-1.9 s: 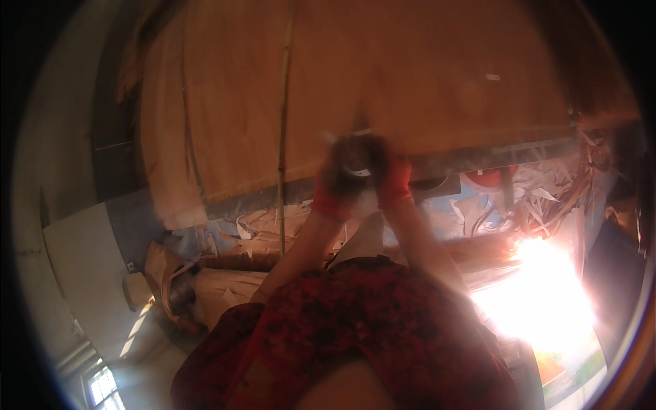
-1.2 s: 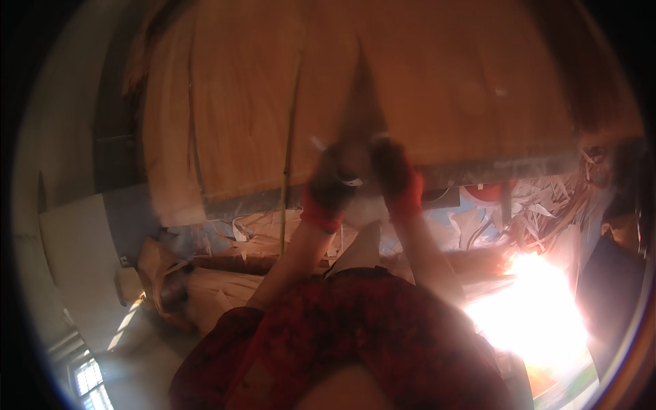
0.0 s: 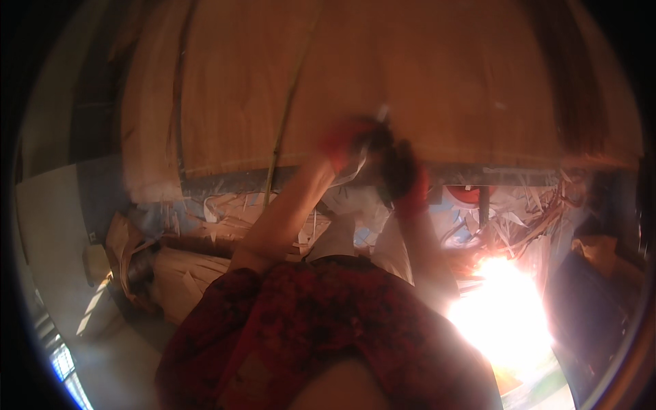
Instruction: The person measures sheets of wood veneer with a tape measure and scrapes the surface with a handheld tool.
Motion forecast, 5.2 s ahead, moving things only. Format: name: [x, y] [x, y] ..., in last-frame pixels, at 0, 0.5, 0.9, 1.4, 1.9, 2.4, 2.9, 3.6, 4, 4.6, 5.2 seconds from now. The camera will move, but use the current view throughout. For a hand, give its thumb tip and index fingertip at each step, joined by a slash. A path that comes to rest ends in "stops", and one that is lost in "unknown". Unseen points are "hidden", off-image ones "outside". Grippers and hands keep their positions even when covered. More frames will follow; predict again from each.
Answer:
large wood veneer sheet: [364, 74] [356, 73] [348, 82] [332, 87] [341, 91] [333, 63] stops
white paper tape strip: [359, 164] [369, 168] [372, 175] hidden hidden hidden hidden [449, 290] [395, 274] [385, 249] [419, 208]
left hand: [374, 126]/[383, 127] [378, 135]/[386, 137] [385, 151]/[390, 149] [392, 157]/[396, 148] [390, 164]/[388, 156] [411, 217]/[412, 216] [374, 252]/[378, 249] [423, 292]/[433, 280] [376, 263]/[384, 256] [379, 258]/[386, 246] [403, 222]/[407, 213]
right hand: [409, 147]/[400, 141] [421, 144]/[409, 133] [431, 138]/[416, 128] [420, 157]/[398, 148] [415, 108]/[422, 89] [414, 109]/[421, 88] [429, 180]/[430, 175] [485, 262]/[482, 266] [511, 272]/[519, 262] [464, 245]/[471, 220] [438, 189]/[445, 168]

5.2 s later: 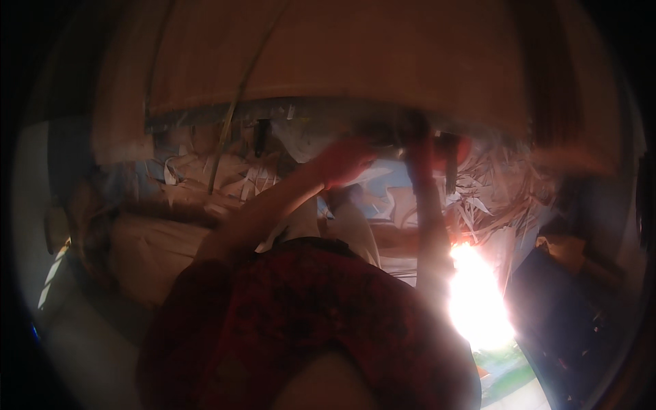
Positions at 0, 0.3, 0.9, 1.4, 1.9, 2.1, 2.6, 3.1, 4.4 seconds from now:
white paper tape strip: [384, 150] [393, 150] [326, 169] [259, 151] [268, 110] [280, 110] [304, 98] [305, 105] [393, 53]
left hand: [367, 164]/[371, 155] [379, 153]/[381, 148] [322, 161]/[328, 151] [266, 110]/[273, 105] [300, 61]/[306, 64] [317, 55]/[322, 59] [351, 43]/[352, 49] [352, 40]/[354, 50] [408, 35]/[405, 40]
right hand: [406, 132]/[414, 111] [402, 134]/[410, 113] [442, 188]/[447, 177] [382, 77]/[391, 54] [377, 82]/[387, 55] [362, 72]/[368, 47] [363, 78]/[372, 44] [365, 82]/[360, 38] [407, 59]/[415, 33]

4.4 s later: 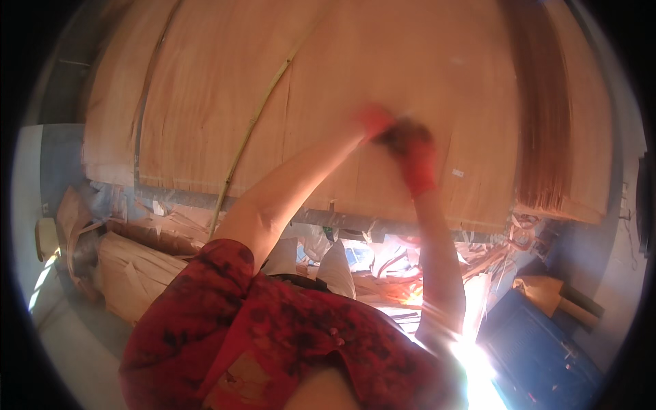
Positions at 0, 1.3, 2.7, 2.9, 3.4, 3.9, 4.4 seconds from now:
white paper tape strip: [374, 141] [321, 167] [233, 137] [132, 147] [212, 172] [214, 162] [197, 163]
left hand: [392, 121]/[388, 125] [374, 118]/[368, 117] [218, 83]/[217, 87] [98, 137]/[101, 138] [278, 120]/[280, 121] [275, 130]/[277, 138] [235, 146]/[234, 148]
right hand: [388, 147]/[399, 117] [390, 147]/[391, 109] [346, 89]/[344, 66] [327, 93]/[334, 63] [283, 141]/[305, 96] [286, 142]/[280, 117] [283, 145]/[276, 122]

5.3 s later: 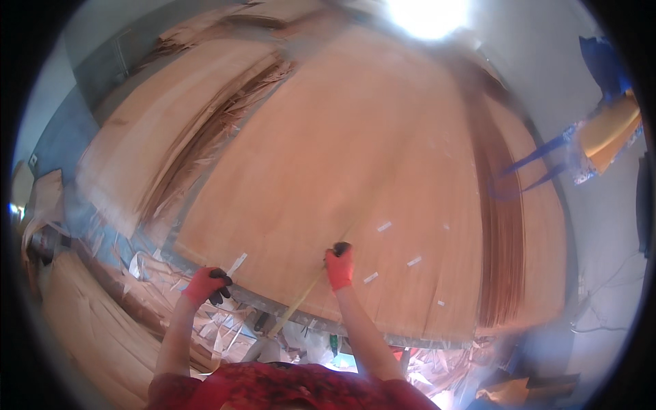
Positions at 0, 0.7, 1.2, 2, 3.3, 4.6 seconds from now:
long bamboo stick: [351, 225] [299, 250] [326, 255] [358, 232] stops
white paper tape strip: [235, 266] [225, 267] [207, 281] [134, 263] [214, 186] [193, 210]
left hand: [228, 282]/[228, 283] [215, 277]/[218, 280] [191, 284]/[195, 286] [128, 253]/[131, 253] [190, 221]/[189, 222] [188, 213]/[195, 212]
right hand: [330, 248]/[334, 246] [270, 318]/[269, 310] [298, 322]/[298, 316] [375, 323]/[390, 309] [226, 170]/[235, 154] [216, 252]/[221, 245]

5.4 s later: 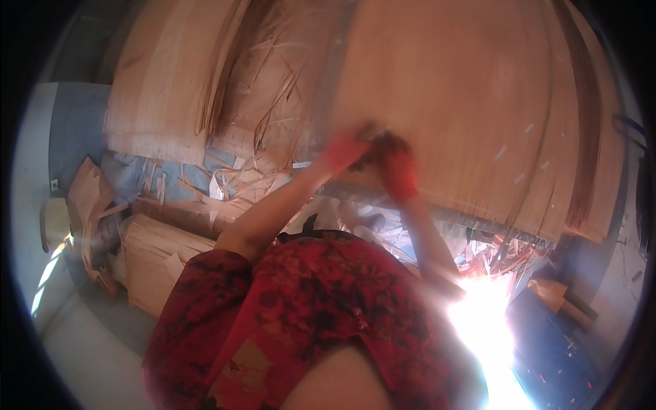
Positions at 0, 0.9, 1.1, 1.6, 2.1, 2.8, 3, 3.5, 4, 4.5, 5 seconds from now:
long bamboo stick: [541, 143] [541, 143] [541, 143] [541, 143] [541, 143] [541, 143] [541, 143] [541, 143] [533, 171] [534, 170] [547, 160]
white paper tape strip: [313, 163] [383, 133] [328, 158] [386, 146] [363, 117] [328, 109] [332, 97] [403, 139] [472, 189] [526, 213] [514, 205]
left hand: [374, 145]/[373, 129] [375, 139]/[373, 139] [402, 152]/[399, 154] [381, 148]/[377, 151] [366, 113]/[363, 117] [319, 108]/[315, 109] [336, 102]/[332, 105] [416, 133]/[410, 135] [477, 186]/[471, 186] [522, 210]/[517, 210] [523, 198]/[514, 196]
right hand: [380, 157]/[376, 138] [400, 177]/[429, 153] [396, 176]/[422, 149] [396, 175]/[401, 148] [387, 131]/[391, 107] [361, 129]/[354, 109] [367, 136]/[365, 114] [476, 168]/[494, 156] [499, 224]/[514, 218] [493, 241]/[493, 237] [497, 243]/[497, 238]

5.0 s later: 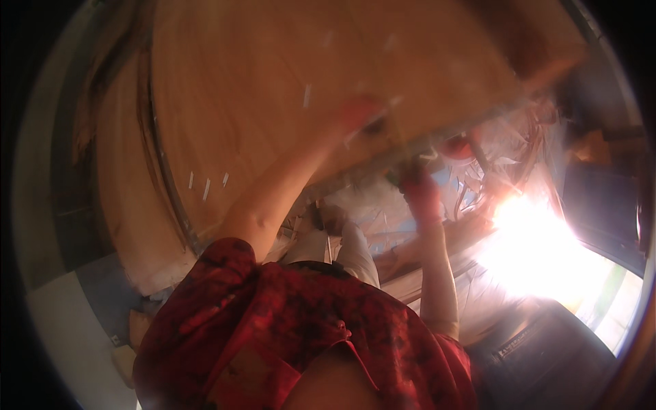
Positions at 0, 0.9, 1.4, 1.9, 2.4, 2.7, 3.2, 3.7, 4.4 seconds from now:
orange-tipped utility knife: hidden hidden hidden [403, 222] [489, 156] [470, 80] [458, 81] [455, 78] [465, 72]
left hand: [384, 99]/[381, 107] [245, 218]/[239, 205] [238, 224]/[236, 215] [255, 209]/[252, 197] [254, 171]/[229, 163] [260, 156]/[234, 152] [263, 166]/[237, 163] [260, 164]/[236, 161] [270, 163]/[242, 162]
right hand: [402, 173]/[407, 165] [395, 178]/[397, 170] [398, 175]/[398, 172] [402, 230]/[406, 221] [481, 160]/[487, 145] [469, 88]/[473, 67] [457, 89]/[459, 69] [457, 88]/[458, 67] [463, 83]/[461, 64]

